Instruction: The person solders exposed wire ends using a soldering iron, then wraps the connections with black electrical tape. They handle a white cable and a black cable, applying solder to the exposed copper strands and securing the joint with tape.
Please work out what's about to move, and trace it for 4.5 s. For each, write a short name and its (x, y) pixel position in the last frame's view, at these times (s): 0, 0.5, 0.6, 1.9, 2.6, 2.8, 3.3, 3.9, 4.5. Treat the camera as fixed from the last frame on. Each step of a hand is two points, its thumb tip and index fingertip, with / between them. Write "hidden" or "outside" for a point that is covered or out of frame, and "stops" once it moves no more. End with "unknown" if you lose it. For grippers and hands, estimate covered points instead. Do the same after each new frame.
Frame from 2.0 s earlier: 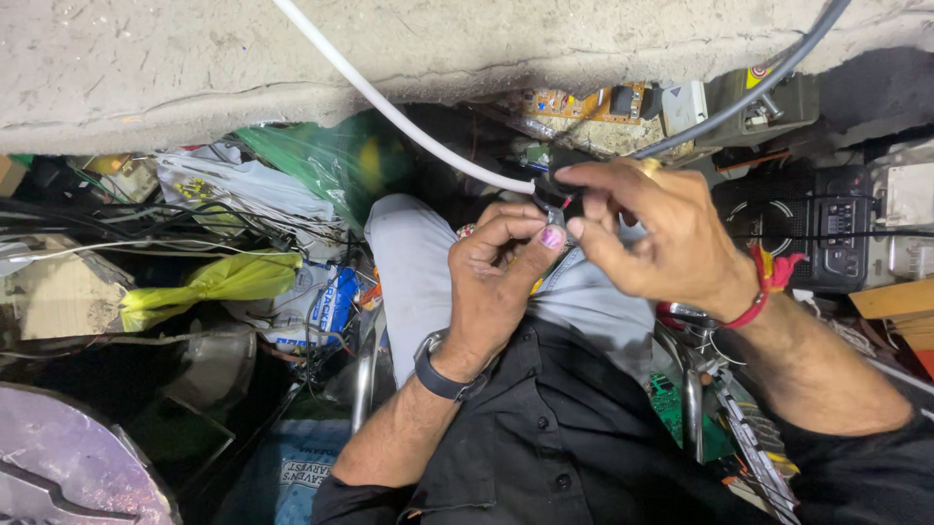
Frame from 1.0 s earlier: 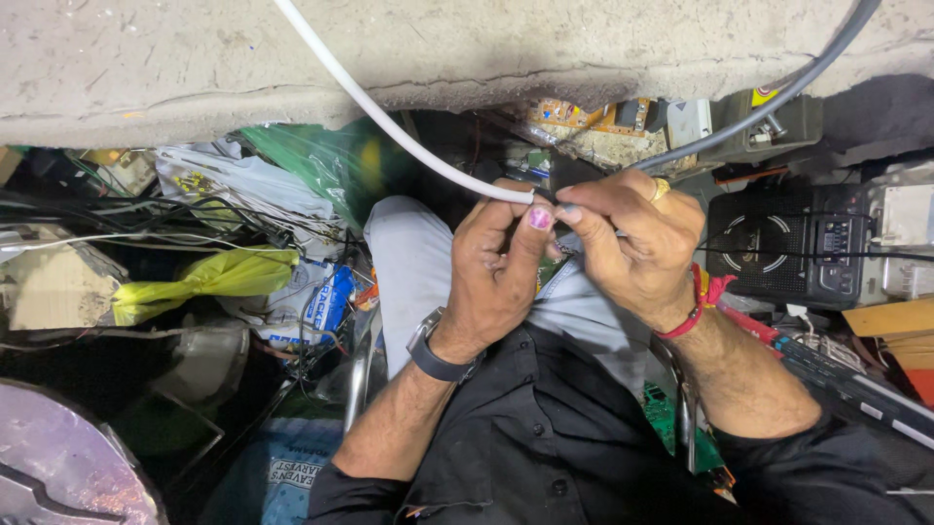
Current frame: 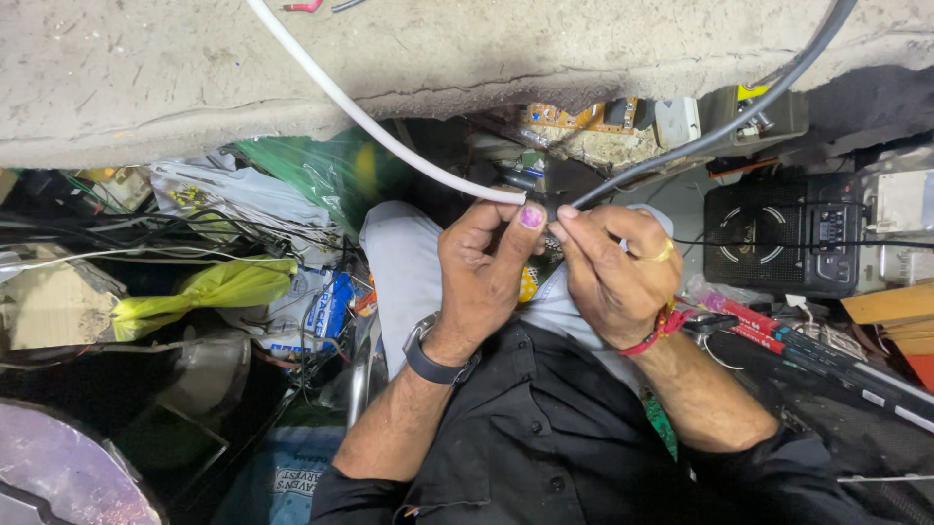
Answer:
white cable: (358, 115) (353, 115) (361, 110) (346, 138) (349, 122) (349, 119) (347, 118) (351, 114) (363, 127)
dark grey-black cable: (795, 70) (789, 63) (788, 64) (782, 81) (784, 73) (786, 69) (789, 74) (781, 69) (775, 80)
left hand: (537, 217)/(543, 217) (482, 218)/(497, 183) (485, 216)/(499, 186) (502, 239)/(514, 244) (484, 235)/(488, 217) (506, 222)/(507, 208) (504, 205)/(506, 215) (466, 222)/(477, 189) (502, 224)/(495, 214)
right hand: (554, 226)/(565, 218) (520, 216)/(521, 204) (522, 219)/(522, 207) (528, 231)/(526, 217) (524, 206)/(525, 195) (525, 198)/(527, 194) (545, 211)/(561, 207) (510, 210)/(510, 198) (520, 222)/(515, 210)

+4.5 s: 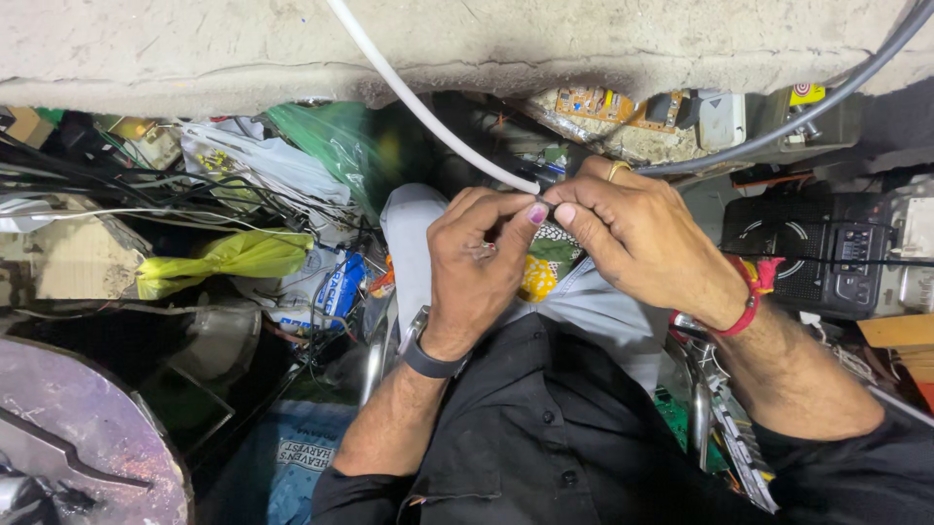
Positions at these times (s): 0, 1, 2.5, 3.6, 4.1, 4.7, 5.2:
white cable: (412, 102) (380, 89) outside outside outside outside outside
dark grey-black cable: (851, 83) (886, 68) outside outside outside outside outside
left hand: (543, 211)/(535, 201) (530, 191)/(530, 177) (616, 161)/(608, 135) (626, 80)/(615, 58) (624, 54)/(618, 32) (664, 48)/(627, 55) outside/(659, 3)
right hand: (562, 211)/(555, 200) (585, 195)/(589, 179) (665, 143)/(678, 100) (727, 59)/outside (697, 47)/(712, 18) (698, 37)/outside (699, 16)/outside

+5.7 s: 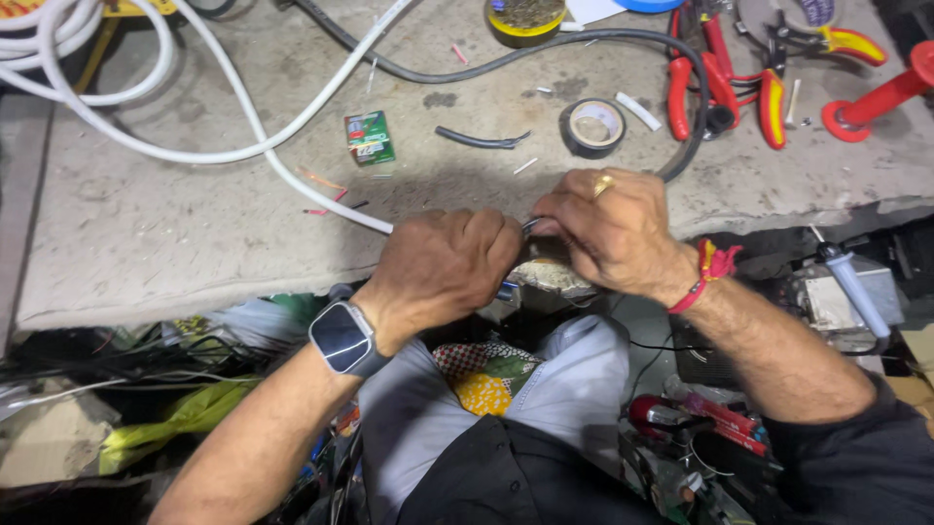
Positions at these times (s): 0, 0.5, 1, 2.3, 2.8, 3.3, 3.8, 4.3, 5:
white cable: (287, 176) (285, 174) (282, 180) (275, 197) (280, 199) (283, 190) (279, 188) (277, 194) (265, 186)
dark grey-black cable: (703, 105) (700, 109) (690, 90) (681, 177) (690, 179) (703, 172) (695, 175) (683, 178) (697, 167)
black electrical tape roll: (593, 128) (593, 128) (589, 126) (486, 300) (497, 294) (507, 287) (511, 288) (497, 237) (489, 207)
left hand: (500, 252)/(497, 239) (507, 257)/(499, 247) (508, 251)/(513, 208) (476, 301)/(490, 255) (477, 288)/(483, 272) (478, 268)/(501, 241) (470, 265)/(486, 251) (473, 276)/(463, 190) (463, 272)/(497, 218)
right hand: (545, 228)/(544, 212) (542, 249)/(542, 228) (587, 161)/(597, 135) (504, 311)/(503, 292) (505, 318)/(507, 292) (513, 316)/(514, 289) (526, 322)/(522, 295) (508, 314)/(501, 224) (487, 259)/(494, 234)

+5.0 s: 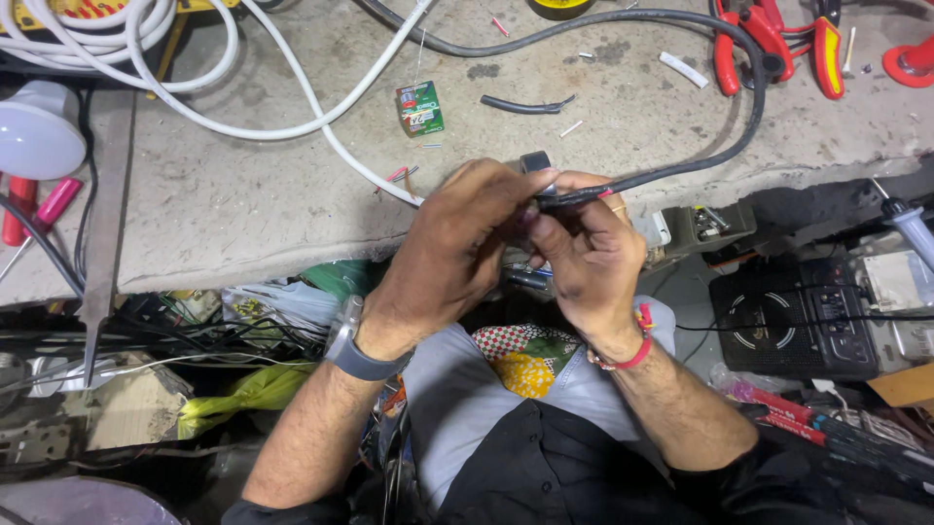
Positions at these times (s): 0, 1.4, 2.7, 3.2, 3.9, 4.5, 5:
white cable: (336, 146) (342, 148) (344, 145) (345, 143) (346, 142) (351, 145) (356, 153)
dark grey-black cable: (759, 99) (760, 102) (768, 107) (768, 110) (769, 93) (776, 111) (765, 125)
black electrical tape roll: (537, 169) (568, 163) (570, 229) (589, 224) (573, 156) (576, 206) (582, 196)
left hand: (517, 228)/(553, 168) (545, 230)/(548, 204) (533, 219)/(549, 195) (545, 220)/(557, 195) (548, 208)/(576, 152) (568, 196)/(572, 173) (564, 224)/(557, 210)
right hand: (536, 222)/(543, 196) (554, 215)/(567, 147) (574, 250)/(571, 237) (561, 270)/(593, 211) (575, 211)/(592, 177) (569, 232)/(582, 216) (573, 242)/(591, 219)

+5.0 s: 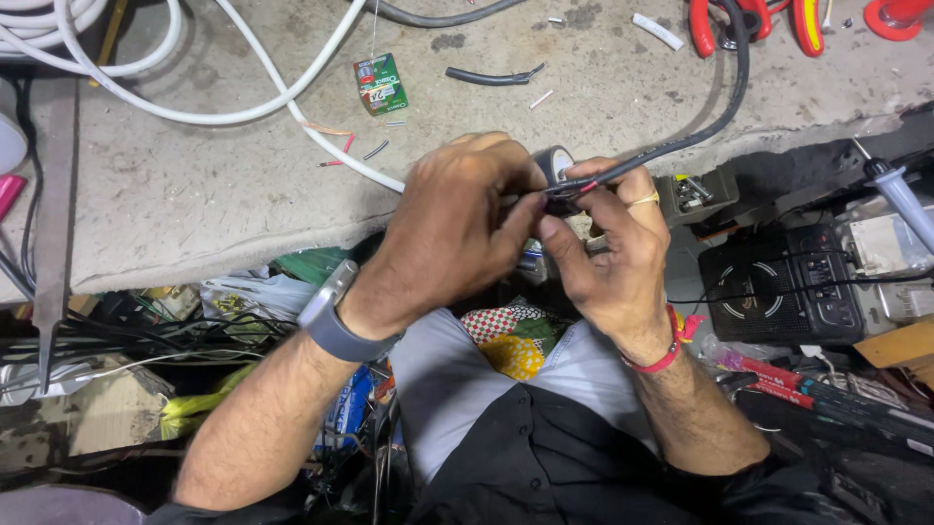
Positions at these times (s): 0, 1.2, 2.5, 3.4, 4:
white cable: (312, 133) (306, 121) (317, 142) (371, 200) (371, 200)
dark grey-black cable: (740, 83) (743, 57) (714, 91) (533, 228) (533, 228)
black electrical tape roll: (555, 169) (554, 230) (570, 238) (554, 231) (544, 226)
short red wire piece: hidden hidden (593, 212) (579, 233) (548, 262)
left hand: (535, 199)/(527, 185) (541, 205)/(538, 196) (545, 225)/(549, 214) (575, 260)/(562, 236) (536, 279)/(537, 252)
right hand: (547, 218)/(565, 193) (683, 219)/(665, 198) (613, 212)/(612, 204) (605, 247)/(663, 210) (560, 260)/(628, 269)

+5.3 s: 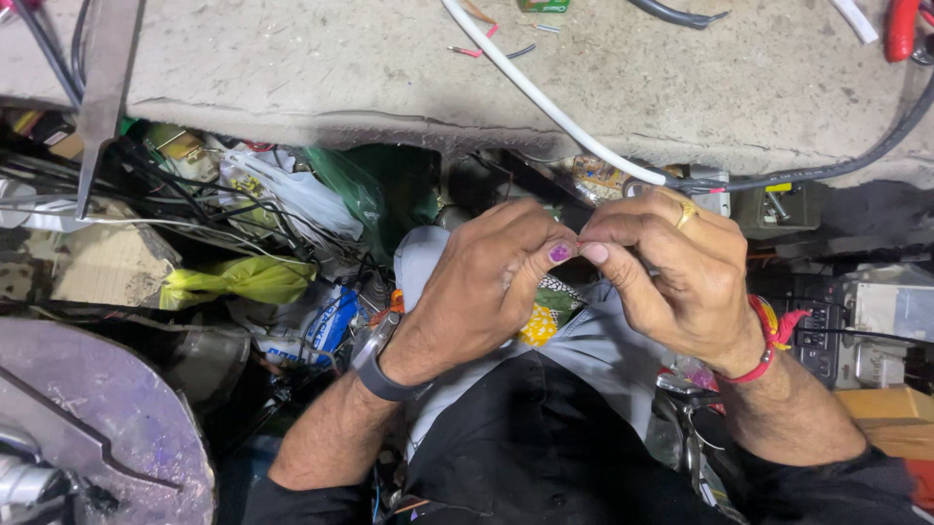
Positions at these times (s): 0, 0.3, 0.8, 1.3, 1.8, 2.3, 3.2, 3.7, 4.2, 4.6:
short red wire piece: (576, 241) (526, 254) (452, 258) (446, 263) (449, 246) (461, 248) (412, 250) (428, 250) (450, 247) (436, 260)
left hand: (569, 250)/(566, 243) (500, 270)/(512, 250) (439, 260)/(452, 254) (434, 272)/(445, 249) (434, 253)/(430, 234) (449, 257)/(435, 239) (397, 262)/(401, 235) (402, 260)/(397, 239) (414, 270)/(400, 253) (414, 282)/(409, 272)
right hand: (584, 242)/(596, 233) (546, 246)/(552, 247) (584, 231)/(581, 232) (339, 333)/(312, 287) (456, 249)/(452, 209) (479, 242)/(480, 234) (461, 207)/(469, 214) (435, 250)/(434, 238) (462, 237)/(453, 244) (460, 248)/(452, 250)

